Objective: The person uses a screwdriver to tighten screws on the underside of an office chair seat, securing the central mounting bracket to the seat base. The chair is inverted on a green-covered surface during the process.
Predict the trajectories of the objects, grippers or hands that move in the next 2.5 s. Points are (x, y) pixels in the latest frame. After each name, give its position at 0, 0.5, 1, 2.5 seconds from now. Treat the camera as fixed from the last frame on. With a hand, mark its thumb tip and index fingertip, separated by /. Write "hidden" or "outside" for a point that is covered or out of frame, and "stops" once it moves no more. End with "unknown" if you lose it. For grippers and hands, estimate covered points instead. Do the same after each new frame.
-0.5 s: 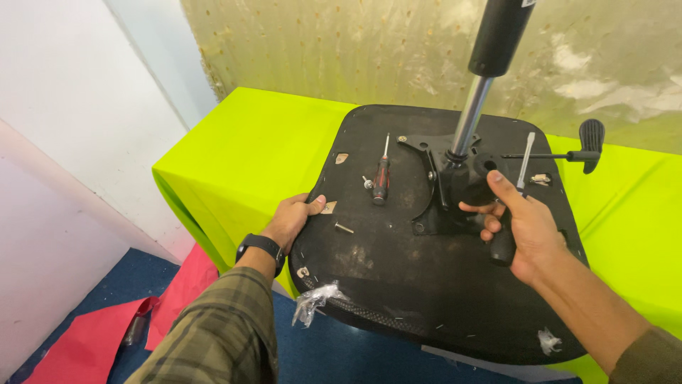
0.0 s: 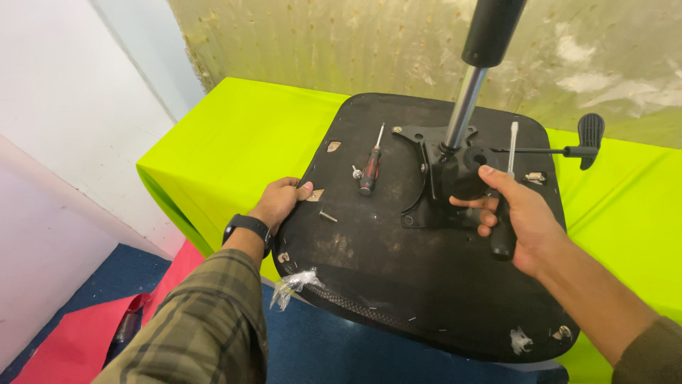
black-handled flathead screwdriver: (505, 205) (556, 213) (561, 211) (552, 203)
left hand: (309, 185)/(306, 190) (338, 178)/(325, 171) (464, 246)/(449, 245) (472, 261)/(479, 253)
right hand: (484, 171)/(474, 180) (544, 219)/(534, 201) (565, 218)/(563, 183) (559, 228)/(563, 210)

